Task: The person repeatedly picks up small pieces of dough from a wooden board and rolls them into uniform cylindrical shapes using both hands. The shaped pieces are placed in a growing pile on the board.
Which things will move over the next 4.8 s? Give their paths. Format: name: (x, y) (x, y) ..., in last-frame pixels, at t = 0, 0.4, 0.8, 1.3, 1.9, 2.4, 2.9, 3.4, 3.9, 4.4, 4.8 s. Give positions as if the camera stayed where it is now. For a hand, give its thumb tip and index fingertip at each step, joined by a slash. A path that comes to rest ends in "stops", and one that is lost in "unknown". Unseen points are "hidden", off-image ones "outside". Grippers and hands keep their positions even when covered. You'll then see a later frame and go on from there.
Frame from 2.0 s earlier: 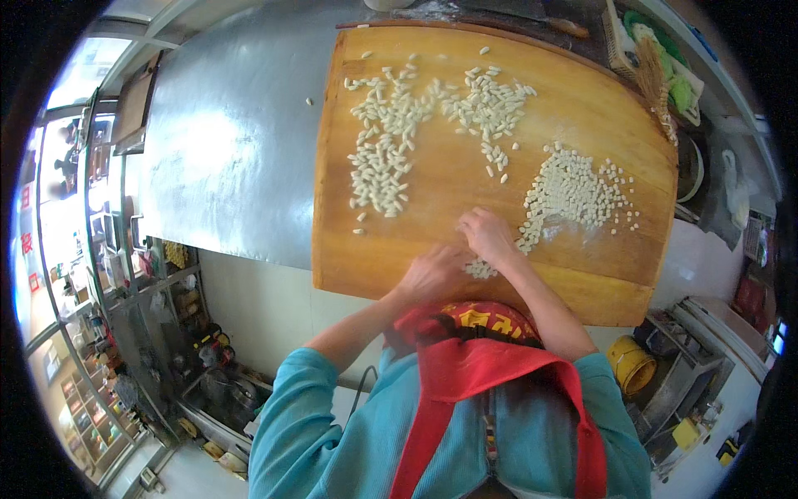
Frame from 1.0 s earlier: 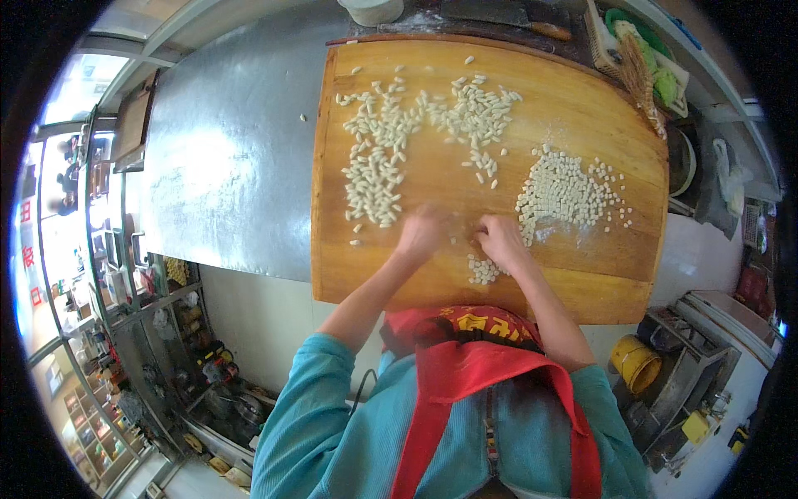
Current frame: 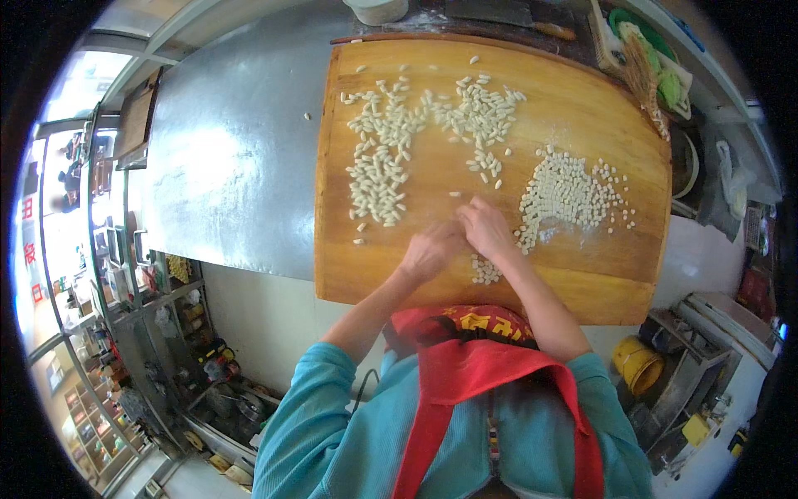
small dough piece: hidden (472, 226) (471, 209) (468, 186) (468, 186) (468, 186) (468, 186) hidden hidden hidden hidden
left hand: (459, 246)/(460, 241) (454, 223)/(442, 220) (456, 208)/(457, 203) (455, 241)/(458, 232) (453, 211)/(434, 212) (457, 245)/(461, 238) (460, 212)/(442, 214) (464, 248)/(470, 237) (461, 227)/(446, 223) (470, 271)/(482, 255) (453, 252)/(460, 239)
right hand: (465, 218)/(463, 215) (474, 222)/(486, 224) (468, 217)/(475, 221) (475, 246)/(474, 240) (468, 257)/(473, 252) (475, 238)/(489, 238) (476, 214)/(491, 225) (467, 252)/(477, 244) (474, 225)/(492, 232) (493, 269)/(497, 257) (482, 246)/(480, 242)

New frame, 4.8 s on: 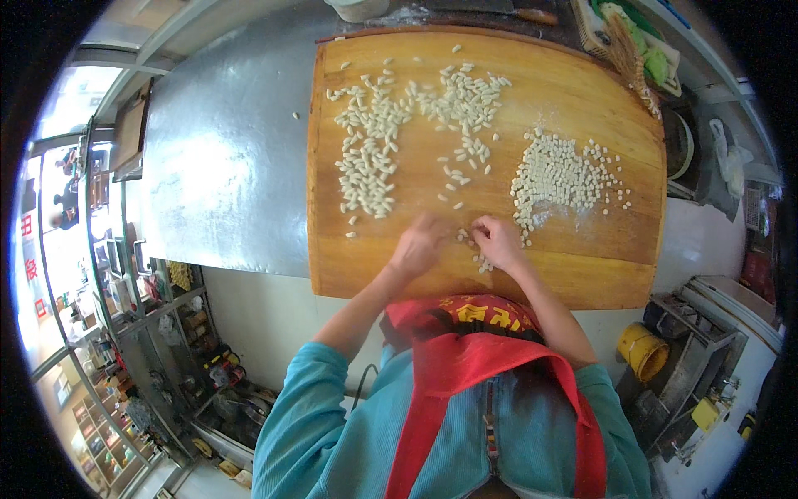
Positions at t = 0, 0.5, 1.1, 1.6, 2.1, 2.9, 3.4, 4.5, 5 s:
left hand: (446, 240)/(452, 226) (446, 228)/(437, 224) (448, 211)/(449, 203) (447, 236)/(443, 229) (449, 208)/(436, 209) (448, 224)/(436, 218) (456, 221)/(455, 213) (443, 224)/(431, 220) (456, 219)/(455, 201)
right hand: (475, 233)/(473, 229) (470, 227)/(479, 225) (461, 213)/(466, 209) (472, 228)/(482, 226) (468, 202)/(482, 215) (476, 240)/(475, 228) (475, 237)/(480, 231) (463, 227)/(479, 227) (467, 220)/(469, 218)

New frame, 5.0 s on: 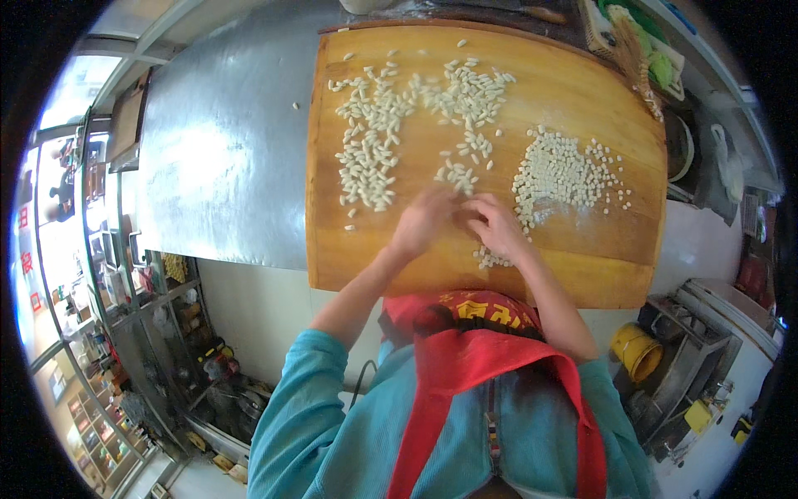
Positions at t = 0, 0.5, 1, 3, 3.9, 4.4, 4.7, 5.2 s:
left hand: (457, 215)/(456, 197) (443, 231)/(445, 224) (438, 205)/(422, 206) (453, 196)/(435, 196) (445, 218)/(429, 216) (462, 237)/(462, 223) (471, 257)/(474, 242) (441, 222)/(427, 218)
right hand: (467, 216)/(469, 214) (464, 238)/(473, 235) (468, 207)/(486, 219) (488, 237)/(492, 234) (465, 226)/(483, 226) (486, 228)/(488, 220) (483, 252)/(485, 246) (465, 244)/(468, 236)

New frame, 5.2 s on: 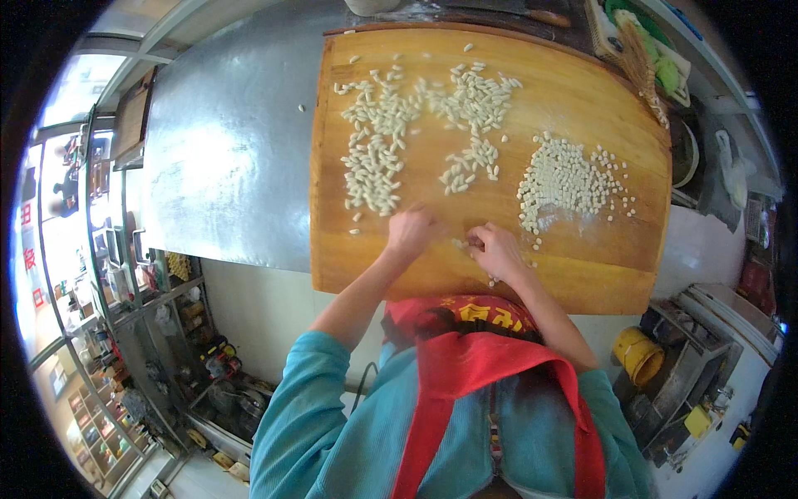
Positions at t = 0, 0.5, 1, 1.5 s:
left hand: (445, 225)/(432, 221) (451, 236)/(448, 229) (447, 231)/(435, 226) (455, 236)/(458, 215)
right hand: (469, 248)/(472, 240) (479, 242)/(485, 238) (471, 231)/(487, 227) (471, 233)/(474, 226)

